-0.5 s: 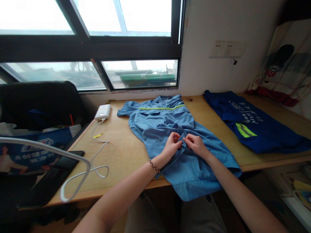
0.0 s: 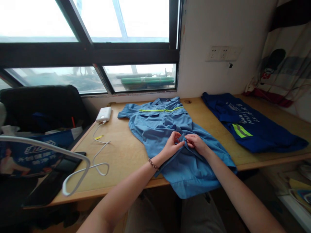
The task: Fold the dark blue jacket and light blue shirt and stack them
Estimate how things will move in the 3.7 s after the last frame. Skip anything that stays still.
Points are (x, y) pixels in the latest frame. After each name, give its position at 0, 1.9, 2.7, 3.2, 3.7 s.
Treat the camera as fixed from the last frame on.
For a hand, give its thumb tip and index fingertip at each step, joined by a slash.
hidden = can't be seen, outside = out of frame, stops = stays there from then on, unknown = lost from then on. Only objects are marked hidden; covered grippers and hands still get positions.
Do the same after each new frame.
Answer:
light blue work shirt: (173, 137) hidden (172, 151) (174, 148) (176, 146)

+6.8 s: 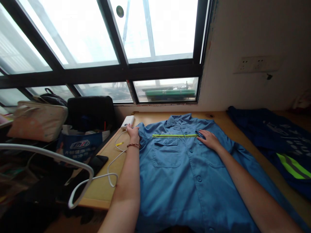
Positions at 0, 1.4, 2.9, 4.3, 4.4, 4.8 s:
light blue work shirt: (190, 168) (191, 167) (190, 153) (198, 153) (199, 154) (195, 156)
left hand: (139, 125)/(133, 121) (180, 137)/(176, 129) (164, 113)/(162, 112) (161, 142)/(165, 143) (159, 146)/(162, 146) (145, 167)/(156, 159)
right hand: (199, 138)/(198, 131) (195, 140)/(197, 132) (212, 107)/(215, 109) unknown

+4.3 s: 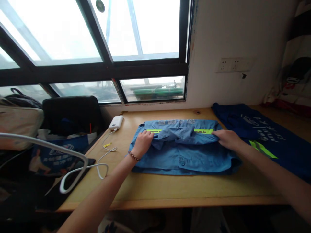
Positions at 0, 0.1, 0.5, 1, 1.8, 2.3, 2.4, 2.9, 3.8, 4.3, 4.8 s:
light blue work shirt: (184, 146) (184, 147) (182, 150) (182, 152) (179, 153) (180, 153) (181, 153) (181, 152) stops
left hand: (149, 139)/(153, 139) (146, 142)/(150, 142) (133, 164)/(145, 155) (131, 171)/(145, 158) (196, 169)/(199, 170) (195, 176)/(195, 178) (181, 158)/(182, 157) (163, 145)/(161, 147) (172, 152)/(174, 148) (181, 162)/(174, 166) (181, 165)/(174, 167)

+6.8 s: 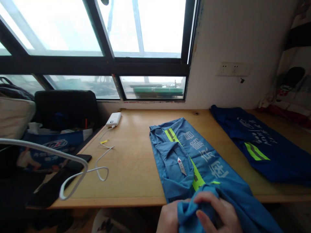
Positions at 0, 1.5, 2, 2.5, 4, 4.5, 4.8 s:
light blue work shirt: (198, 170) hidden (281, 77) (254, 118) (264, 130) (267, 134) (269, 137)

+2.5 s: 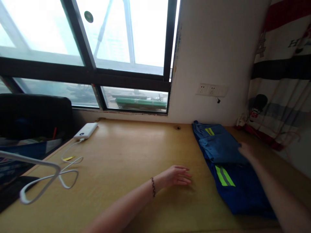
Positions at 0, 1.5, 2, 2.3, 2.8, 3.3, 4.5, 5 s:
light blue work shirt: (221, 144) (223, 161) (223, 166) (223, 170) (222, 178) stops
left hand: (185, 171)/(189, 170) (162, 167)/(165, 164) (163, 167)/(165, 165) (163, 167)/(165, 165) (162, 168)/(164, 166) (163, 170)/(165, 167) (164, 172)/(165, 170) (165, 174)/(166, 171)
right hand: (239, 147)/(235, 144) (225, 148)/(234, 146) unknown

